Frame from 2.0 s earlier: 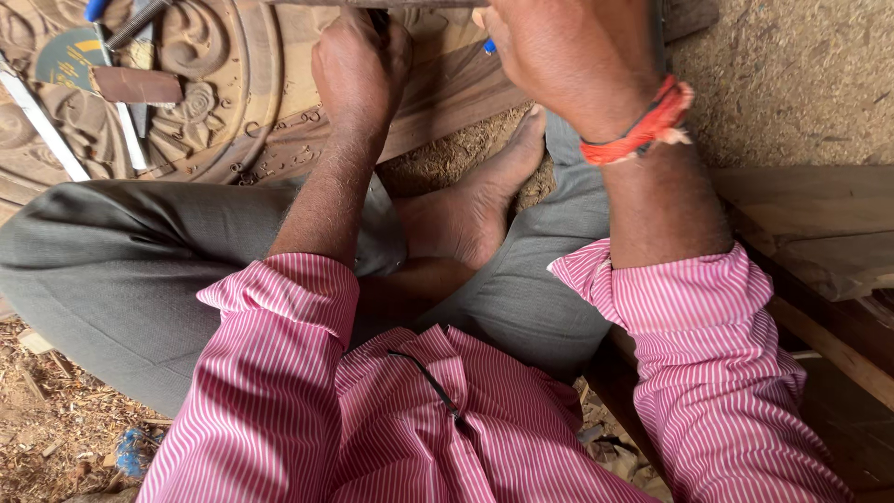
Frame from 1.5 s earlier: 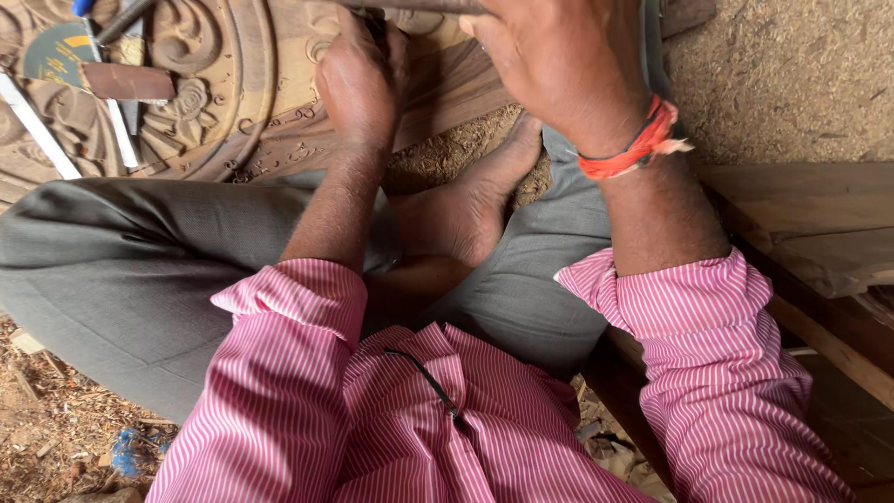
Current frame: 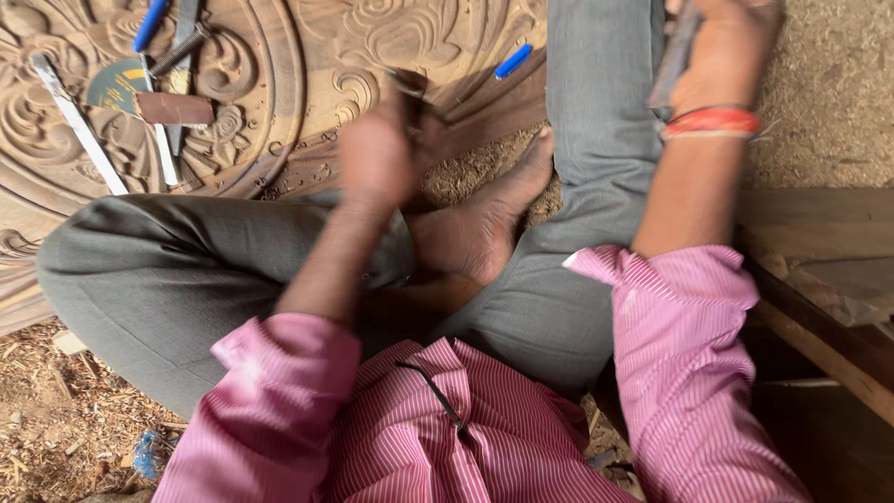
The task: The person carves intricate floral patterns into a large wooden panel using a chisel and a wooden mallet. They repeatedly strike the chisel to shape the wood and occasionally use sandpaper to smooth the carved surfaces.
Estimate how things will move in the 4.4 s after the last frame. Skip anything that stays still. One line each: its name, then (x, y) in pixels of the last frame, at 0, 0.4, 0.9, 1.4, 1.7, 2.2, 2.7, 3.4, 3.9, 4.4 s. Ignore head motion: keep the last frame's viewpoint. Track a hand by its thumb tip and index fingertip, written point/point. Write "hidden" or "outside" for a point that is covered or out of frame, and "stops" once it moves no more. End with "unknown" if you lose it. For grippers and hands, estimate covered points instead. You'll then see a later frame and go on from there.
thin metal chisel: (409, 95) (291, 89) (287, 87) (318, 100) stops
wooden mallet stick: (676, 59) outside outside stops
green and yellow sanding piece: (117, 87) (117, 87) (117, 87) (164, 97) (184, 104) (320, 127) (455, 151) (479, 83) (477, 105) (484, 98)
reddish-brown sandpaper piece: (175, 109) (175, 109) (175, 109) (239, 134) (282, 151) (293, 163) stops
left hand: (424, 118)/(411, 93) (295, 121)/(286, 99) (263, 117)/(267, 113) (238, 95)/(217, 99) (251, 129)/(241, 124) (141, 104)/(101, 112) (429, 171)/(425, 169) (440, 180)/(420, 164) (440, 175)/(420, 159) (434, 174)/(423, 156)
right hand: outside (704, 19)/outside (566, 36)/(570, 13) (461, 192)/(459, 156) (487, 181)/(485, 149) (473, 174)/(472, 142) (449, 163)/(439, 155) (468, 82)/(485, 87) (470, 92)/(482, 95) (469, 98)/(479, 110)

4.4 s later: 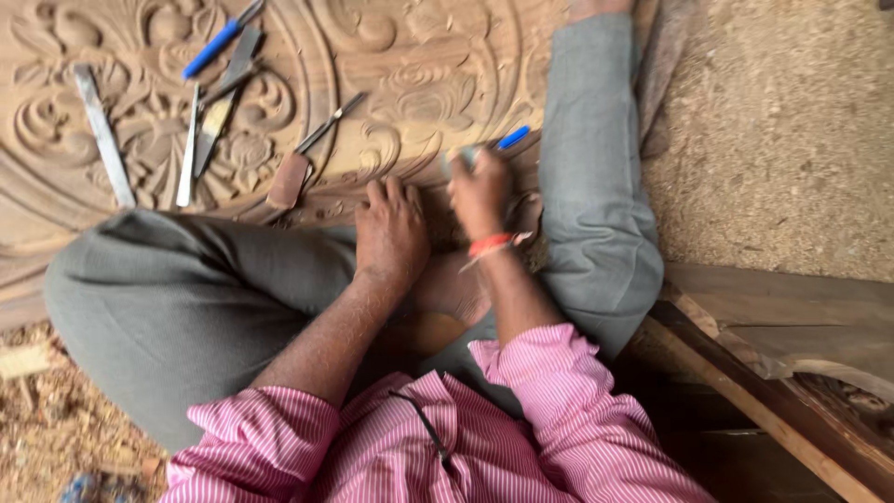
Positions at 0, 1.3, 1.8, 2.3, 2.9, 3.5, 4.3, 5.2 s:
green and yellow sanding piece: (460, 158) (410, 156) hidden hidden (484, 92) (464, 131) hidden (463, 138)
left hand: (414, 218)/(405, 200) (463, 289)/(456, 252) (469, 294)/(466, 248) (475, 281)/(468, 248) (471, 290)/(467, 249) (489, 283)/(464, 242) (487, 280)/(461, 247) (501, 278)/(472, 253)
right hand: (450, 156)/(455, 167) (420, 165)/(422, 157) (428, 152)/(419, 155) (443, 141)/(434, 143) (488, 102)/(495, 89) (462, 130)/(474, 119) stops

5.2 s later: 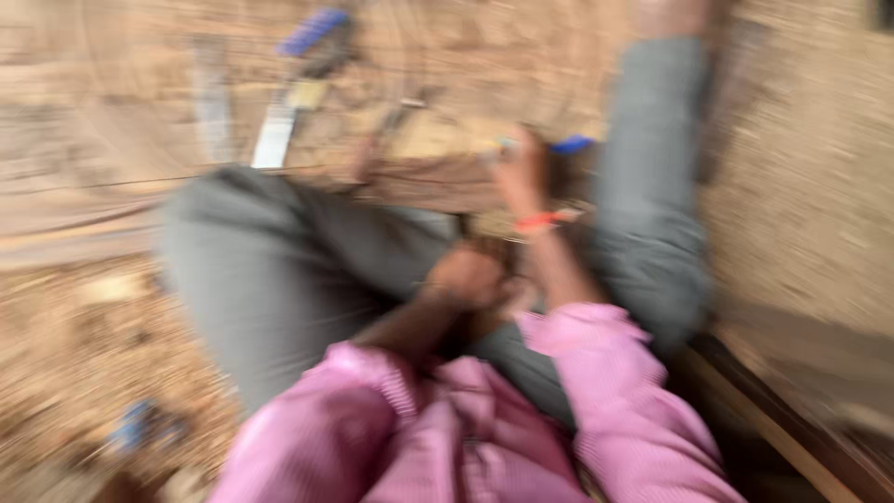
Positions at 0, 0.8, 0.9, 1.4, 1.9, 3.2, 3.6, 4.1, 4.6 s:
green and yellow sanding piece: (500, 148) (477, 128) (478, 128) (469, 137) (477, 141) hidden hidden (484, 136) (490, 134)
left hand: (517, 284)/(491, 258) (490, 275)/(465, 245) (489, 277)/(465, 247) (489, 278)/(467, 254) (495, 282)/(472, 247) stops
right hand: (500, 144)/(506, 134) (472, 126)/(483, 124) (476, 126)/(486, 123) (471, 133)/(481, 132) (484, 133)/(492, 129) (488, 127)/(478, 127) (489, 133)/(475, 129) (483, 130)/(490, 128) (490, 125)/(495, 128)

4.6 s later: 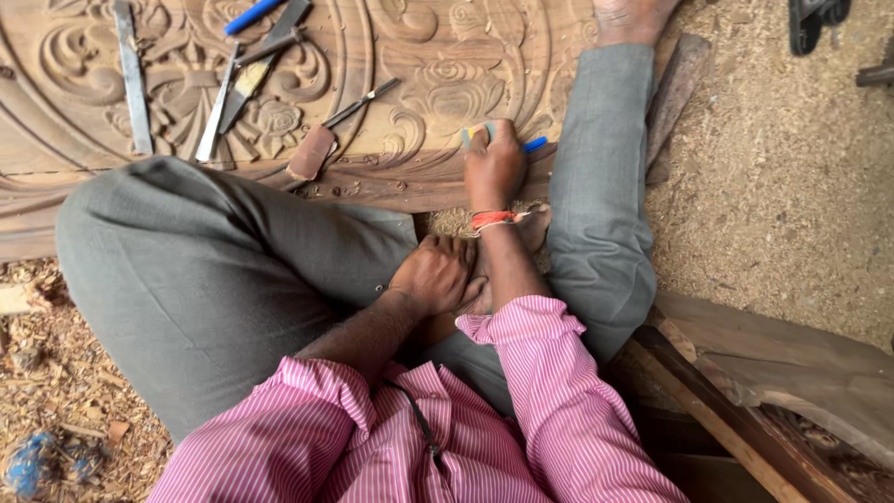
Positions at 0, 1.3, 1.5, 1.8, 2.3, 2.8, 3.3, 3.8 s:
green and yellow sanding piece: (476, 134) (479, 139) (460, 143) (484, 142) (515, 136) (517, 137) (520, 136) (505, 151)
left hand: (482, 282)/(455, 252) (483, 283)/(462, 250) (482, 285)/(459, 254) (485, 286)/(465, 251) (485, 288)/(466, 252) (486, 289)/(470, 246) (473, 247)/(465, 215) (423, 108)/(389, 66)
right hand: (477, 126)/(482, 129) (477, 131)/(482, 131) (469, 134)/(475, 135) (484, 135)/(492, 132) (502, 142)/(509, 129) (514, 141)/(523, 134) (511, 137)/(519, 138) (509, 147)/(520, 146)

